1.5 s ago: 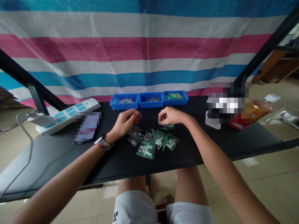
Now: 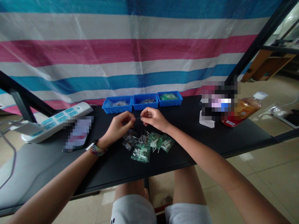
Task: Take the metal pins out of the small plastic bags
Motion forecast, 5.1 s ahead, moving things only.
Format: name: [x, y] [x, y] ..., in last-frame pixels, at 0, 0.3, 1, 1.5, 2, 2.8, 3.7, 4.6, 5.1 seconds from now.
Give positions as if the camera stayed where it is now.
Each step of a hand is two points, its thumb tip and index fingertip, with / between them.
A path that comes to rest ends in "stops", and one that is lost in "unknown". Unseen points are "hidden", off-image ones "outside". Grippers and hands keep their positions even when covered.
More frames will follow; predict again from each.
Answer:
metal pin: [138, 118] [138, 117] [138, 117] [139, 117] [149, 102] hidden hidden hidden hidden
small green plastic bag of parts: [162, 127] [162, 127] [162, 127] [162, 127] [162, 127] [161, 127] [137, 116] [136, 114] [164, 92]
right hand: [137, 120]/[142, 117] [139, 118]/[143, 116] [138, 115]/[142, 118] [141, 117]/[144, 116] [150, 101]/[151, 103] [159, 128]/[162, 124] [139, 116]/[141, 116] [139, 116]/[138, 113] [166, 91]/[164, 91]

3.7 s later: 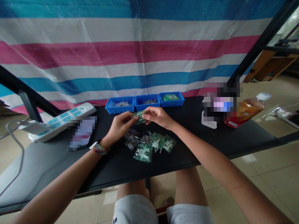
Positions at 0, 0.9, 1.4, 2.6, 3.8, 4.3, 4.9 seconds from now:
small green plastic bag of parts: [140, 116] [139, 115] [166, 92] [170, 96] [170, 96] [170, 96] hidden
small green plastic bag of parts: [157, 140] [157, 140] [157, 140] [157, 139] [138, 116] [142, 117] [177, 95]
right hand: [141, 116]/[143, 116] [142, 117]/[141, 113] [168, 92]/[165, 92] [156, 140]/[159, 134] [141, 120]/[140, 120] [141, 117]/[143, 113] [175, 92]/[176, 89]

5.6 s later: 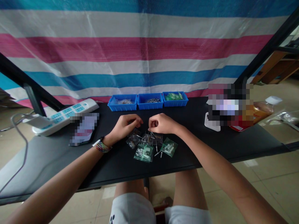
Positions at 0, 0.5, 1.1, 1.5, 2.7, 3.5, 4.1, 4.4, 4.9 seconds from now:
metal pin: [151, 133] [150, 130] [150, 126] [147, 120] [144, 115] [152, 98] hidden hidden hidden
metal pin: hidden hidden hidden hidden [148, 131] [148, 131] [148, 131] [147, 128] [144, 119]
left hand: [142, 120]/[141, 126] [142, 121]/[141, 126] [142, 121]/[141, 126] [142, 120]/[142, 123] [141, 118]/[138, 119] [138, 115]/[137, 121] [139, 116]/[138, 121] [139, 116]/[138, 122] [143, 121]/[142, 122]
right hand: [150, 130]/[152, 130] [152, 131]/[148, 131] [154, 128]/[148, 128] [148, 121]/[148, 120] [146, 113]/[150, 116] [155, 101]/[156, 102] [148, 130]/[150, 130] [150, 128]/[149, 129] [143, 122]/[146, 119]

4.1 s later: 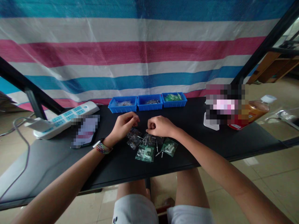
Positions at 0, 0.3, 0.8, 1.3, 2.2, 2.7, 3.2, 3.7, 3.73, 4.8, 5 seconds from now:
metal pin: [148, 132] [148, 129] [145, 120] [144, 116] [146, 116] hidden hidden hidden hidden hidden hidden
small clear plastic bag of dark parts: [160, 141] [160, 141] [160, 141] [160, 141] [160, 141] [160, 141] [161, 130] [162, 130] [162, 130] [150, 125] [149, 125]
left hand: [139, 117]/[138, 122] [139, 117]/[138, 123] [144, 122]/[143, 123] [141, 116]/[138, 120] [140, 116]/[139, 121] [139, 116]/[140, 120] [140, 117]/[140, 121] [140, 117]/[140, 121] [140, 118]/[141, 121] [145, 125]/[147, 121] [145, 124]/[147, 122]
right hand: [148, 131]/[150, 131] [150, 129]/[149, 130] [143, 123]/[146, 120] [145, 117]/[148, 118] [149, 116]/[152, 115] [157, 117]/[155, 118] [160, 128]/[160, 128] [160, 132]/[161, 127] [160, 130]/[161, 127] [143, 125]/[147, 120] [143, 124]/[148, 122]

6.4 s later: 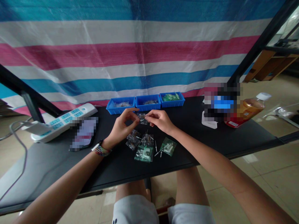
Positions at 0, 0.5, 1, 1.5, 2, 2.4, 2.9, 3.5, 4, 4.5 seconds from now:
small clear plastic bag of dark parts: [143, 118] [124, 105] stops
metal pin: hidden [147, 132] [148, 132] [148, 128] [144, 119] [142, 119] [142, 119] [143, 118] [142, 119] hidden
left hand: [140, 121]/[139, 112] [124, 108]/[120, 104] [122, 111]/[120, 105] [124, 113]/[123, 110] [130, 115]/[129, 112] [142, 122]/[140, 122] [139, 120]/[137, 127] [140, 121]/[137, 122] [139, 118]/[136, 123] [136, 116]/[137, 119]
right hand: [144, 118]/[146, 119] [148, 124]/[146, 125] [152, 129]/[150, 131] [152, 127]/[151, 129] [148, 121]/[147, 120] [143, 120]/[145, 119] [143, 121]/[147, 119] [144, 118]/[147, 118] [145, 120]/[149, 118] [152, 113]/[151, 113]

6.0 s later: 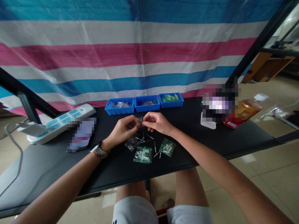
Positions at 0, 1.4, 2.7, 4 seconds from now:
small clear plastic bag of metal parts: [140, 121] [129, 110] [123, 105] [123, 105]
metal pin: [150, 137] [150, 137] [142, 120] [141, 119]
left hand: [141, 125]/[139, 125] [130, 112]/[125, 108] [141, 124]/[139, 124] [138, 121]/[136, 122]
right hand: [140, 125]/[144, 123] [143, 126]/[143, 123] [142, 121]/[145, 120] [143, 118]/[147, 120]

